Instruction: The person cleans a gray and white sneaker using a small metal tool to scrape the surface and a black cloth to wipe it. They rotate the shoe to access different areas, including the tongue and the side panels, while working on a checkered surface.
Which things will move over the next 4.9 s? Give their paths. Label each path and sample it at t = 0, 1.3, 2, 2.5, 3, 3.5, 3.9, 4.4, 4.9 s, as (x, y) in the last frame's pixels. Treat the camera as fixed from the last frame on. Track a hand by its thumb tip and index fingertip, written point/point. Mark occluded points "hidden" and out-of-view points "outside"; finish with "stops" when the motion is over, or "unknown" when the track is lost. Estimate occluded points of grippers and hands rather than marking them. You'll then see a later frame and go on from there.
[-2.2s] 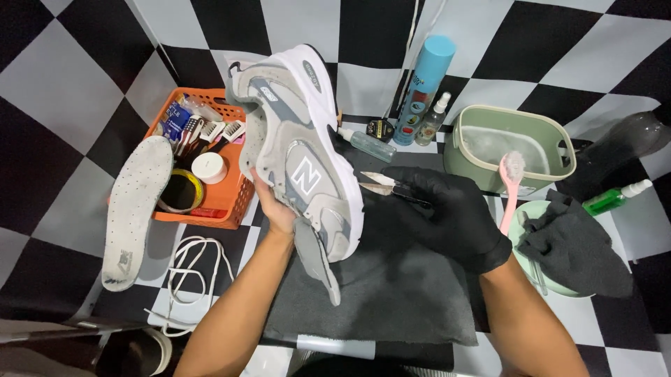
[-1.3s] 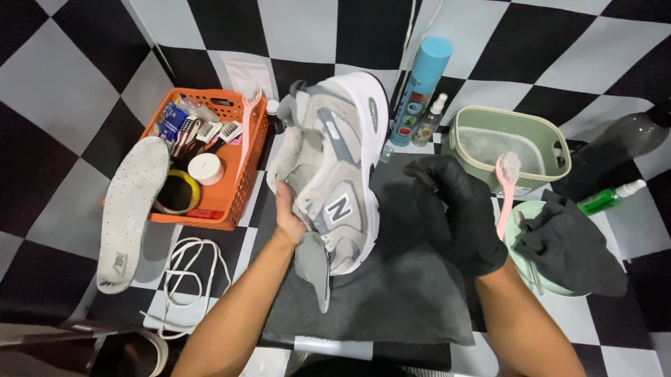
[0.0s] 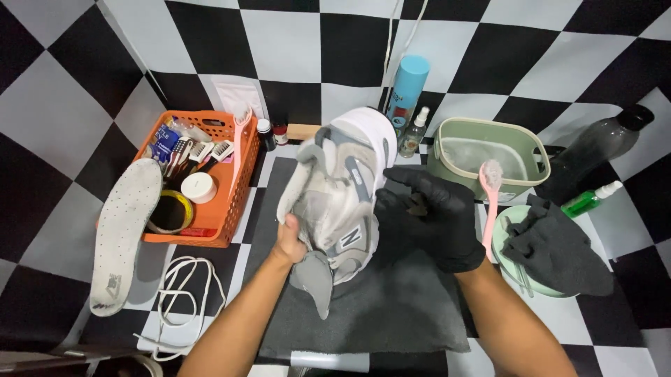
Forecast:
gray and white sneaker: (341, 199) (339, 181) (360, 202) (346, 209) (311, 184) (308, 188) (305, 192) (300, 199) (299, 200)
small metal thread snips: (415, 203) (392, 191) (425, 167) (406, 165) (397, 172) (393, 178) (384, 186) (373, 205) (369, 217)
left hand: (290, 216)/(302, 193) (358, 224)/(297, 154) (314, 222)/(310, 157) (340, 210)/(350, 186) (296, 177)/(319, 179) (281, 187)/(312, 167) (271, 190)/(304, 164) (272, 202)/(312, 171) (275, 200)/(314, 172)
right hand: (384, 201)/(393, 174) (366, 193)/(374, 157) (395, 174)/(399, 153) (393, 173)/(387, 140) (399, 183)/(390, 148) (390, 187)/(384, 153) (378, 197)/(377, 169) (363, 216)/(361, 190) (368, 226)/(356, 199)

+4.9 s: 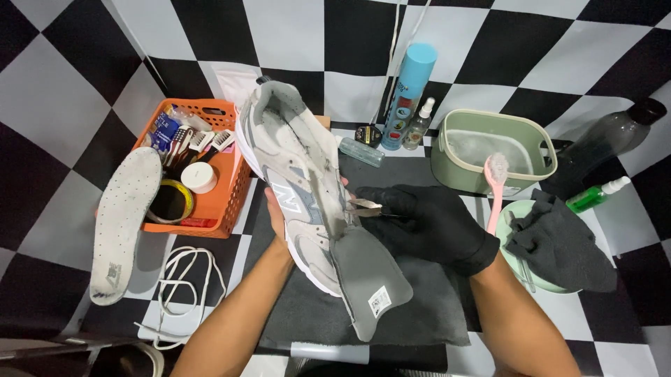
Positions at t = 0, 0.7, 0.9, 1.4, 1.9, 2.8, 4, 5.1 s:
gray and white sneaker: (301, 191) (288, 177) (271, 169) (238, 168) (243, 166) (243, 165) (242, 167) (247, 169)
small metal thread snips: (372, 208) (391, 193) (404, 189) (406, 225) (394, 208) (413, 190) (399, 199) (392, 211)
left hand: (276, 190)/(317, 162) (257, 179)/(298, 144) (236, 177)/(273, 135) (208, 189)/(225, 144) (219, 191)/(231, 149) (217, 190)/(230, 147) (215, 188)/(225, 145) (223, 188)/(236, 143)
right hand: (371, 217)/(359, 190) (383, 203)/(374, 176) (398, 198)/(388, 167) (388, 222)/(383, 195) (381, 204)/(381, 182) (387, 189)/(388, 191) (410, 208)/(399, 187) (404, 219)/(392, 207)

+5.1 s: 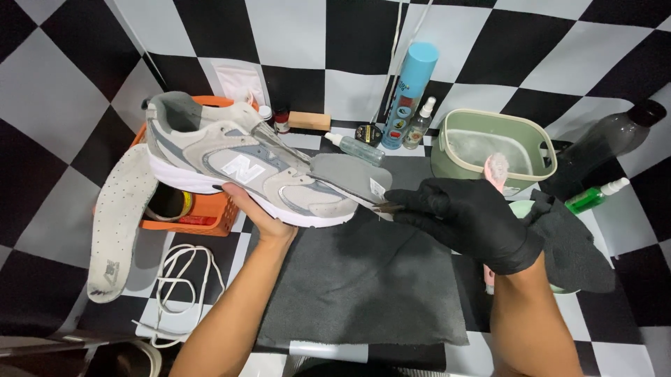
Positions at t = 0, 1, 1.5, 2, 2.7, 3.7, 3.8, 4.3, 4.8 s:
small metal thread snips: (393, 208) (415, 203) (391, 209) (402, 199) (386, 208) stops
left hand: (224, 184)/(237, 139) (214, 181)/(232, 136) (214, 183)/(229, 138) (204, 182)/(222, 138) unknown
right hand: (405, 217)/(393, 204) (413, 216)/(404, 186) (384, 219)/(384, 200) (409, 211)/(396, 180) (402, 224)/(393, 192) (397, 221)/(388, 191) (396, 223)/(389, 192) (397, 214)/(388, 188) (397, 220)/(388, 196)

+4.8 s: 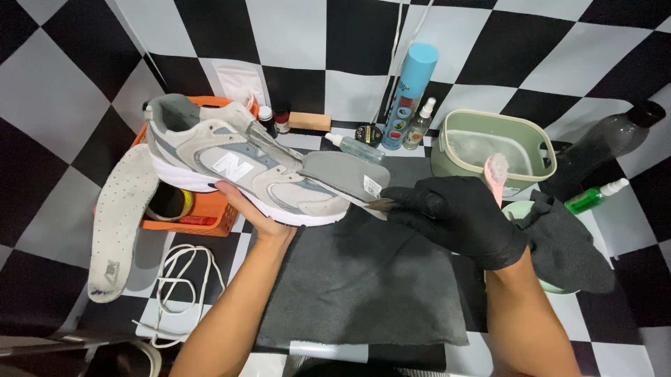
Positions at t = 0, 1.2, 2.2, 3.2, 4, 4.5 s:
gray and white sneaker: (243, 164) (244, 165) (245, 165) (267, 172) (266, 174) (272, 176)
small metal thread snips: (386, 204) (385, 205) (384, 205) (408, 198) (394, 213) (421, 216)
left hand: (210, 178)/(225, 138) (213, 179)/(228, 138) (209, 180)/(226, 140) (232, 179)/(278, 135) (231, 180)/(280, 135) (234, 177)/(287, 134)
right hand: (397, 220)/(388, 196) (397, 220)/(395, 198) (392, 215)/(386, 194) (394, 210)/(391, 201) (387, 219)/(381, 214) (412, 222)/(411, 224)

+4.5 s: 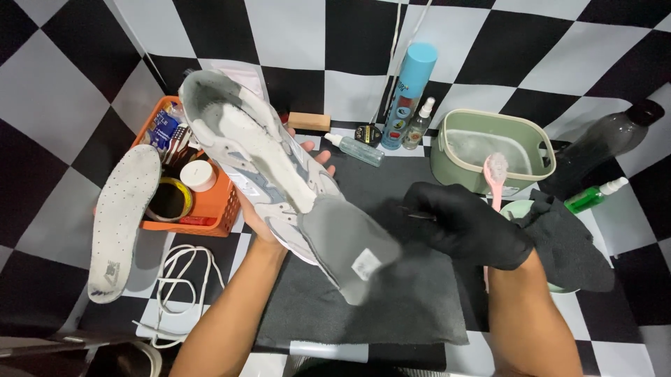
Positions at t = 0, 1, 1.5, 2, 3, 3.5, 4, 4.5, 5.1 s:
gray and white sneaker: (270, 175) (348, 209) (339, 232) (331, 232) stops
small metal thread snips: (419, 215) (384, 219) (358, 205) (349, 194) (338, 207) (335, 210) (330, 217) (329, 216) (338, 208)
left hand: (233, 177)/(286, 133) (328, 176)/(357, 193) (273, 154)/(320, 158) (319, 202)/(323, 197) (313, 218)/(306, 211) stops
right hand: (411, 221)/(410, 222) (373, 230)/(371, 223) (347, 213)/(354, 213) (347, 203)/(344, 194) (342, 215)/(336, 204) (342, 215)/(339, 215) (335, 225)/(335, 225) (335, 219)/(334, 222) (343, 213)/(344, 214)

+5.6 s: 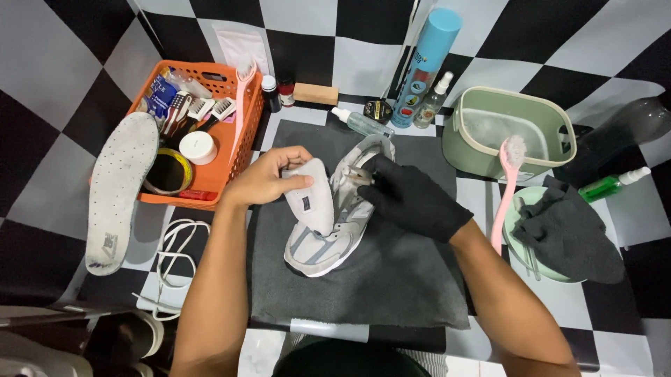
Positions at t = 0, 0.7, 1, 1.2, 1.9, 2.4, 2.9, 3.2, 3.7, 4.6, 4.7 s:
gray and white sneaker: (338, 212) (337, 211) (337, 211) (337, 211) (337, 211) (338, 211) (342, 211) (341, 210) (335, 195) (311, 180) (311, 181)
small metal thread snips: (361, 177) (357, 187) (364, 181) (371, 175) (388, 164) (404, 152) (406, 149) (405, 151) (403, 150) (401, 156) (401, 157)
left hand: (317, 180)/(318, 175) (319, 179)/(320, 174) (316, 177)/(319, 161) (316, 174)/(319, 160) (303, 180)/(315, 169) (310, 165)/(321, 158) (342, 198)/(344, 157) (333, 181)/(343, 156) (302, 166)/(326, 146) (307, 159)/(306, 148) (309, 161)/(305, 148)
right hand: (365, 186)/(369, 178) (363, 199)/(363, 180) (368, 194)/(367, 173) (376, 191)/(375, 167) (393, 179)/(391, 158) (403, 167)/(405, 143) (402, 162)/(406, 143) (401, 162)/(405, 146) (397, 161)/(401, 144) (393, 162)/(400, 150) (396, 162)/(400, 151)

